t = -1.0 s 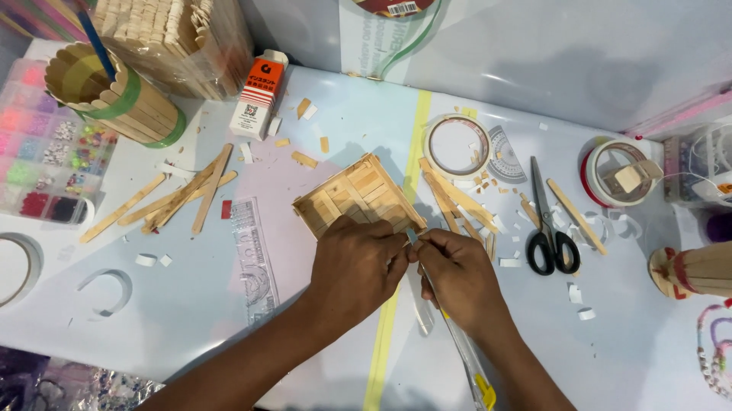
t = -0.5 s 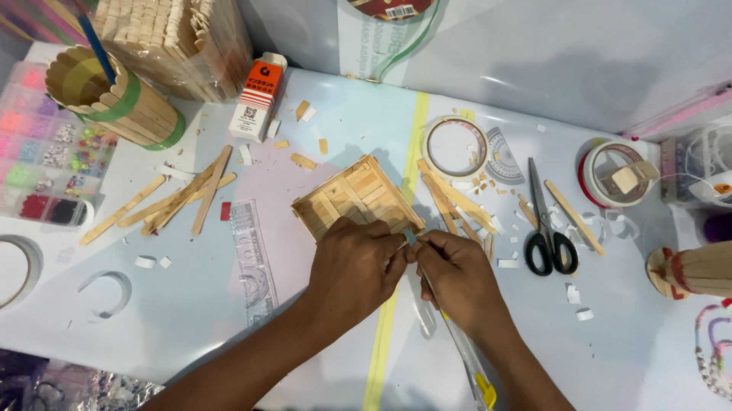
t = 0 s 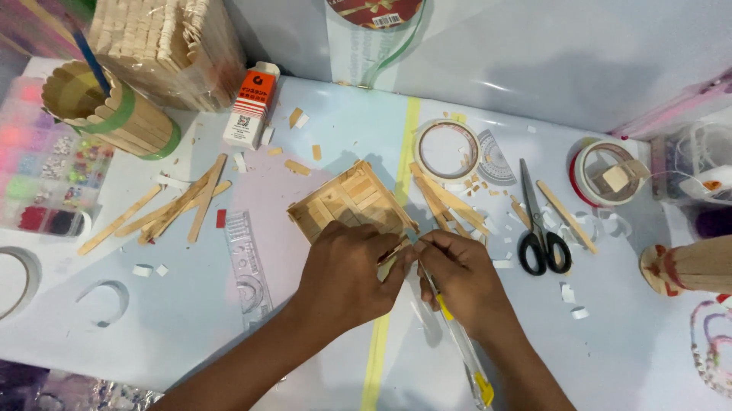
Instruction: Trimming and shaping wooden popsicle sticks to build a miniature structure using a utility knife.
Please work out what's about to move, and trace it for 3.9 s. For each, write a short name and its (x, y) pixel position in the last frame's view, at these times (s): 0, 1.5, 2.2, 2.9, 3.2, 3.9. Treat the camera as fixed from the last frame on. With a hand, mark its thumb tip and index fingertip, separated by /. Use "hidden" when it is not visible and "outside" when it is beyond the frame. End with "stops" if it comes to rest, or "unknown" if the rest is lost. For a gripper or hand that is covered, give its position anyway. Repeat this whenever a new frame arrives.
small popsicle-stick box: (351, 217) (334, 198) (335, 213) stops
clear and yellow utility knife: (451, 322) (471, 307) (424, 316) (422, 318) (421, 319) (416, 314)
left hand: (401, 258)/(396, 247) (345, 223)/(347, 231) (383, 244)/(374, 252) (381, 243)/(375, 258) (378, 242)/(370, 262) (381, 245)/(375, 258)
right hand: (424, 248)/(407, 257) (454, 240)/(436, 248) (402, 260)/(398, 274) (399, 259)/(392, 273) (398, 259)/(388, 272) (396, 255)/(386, 270)

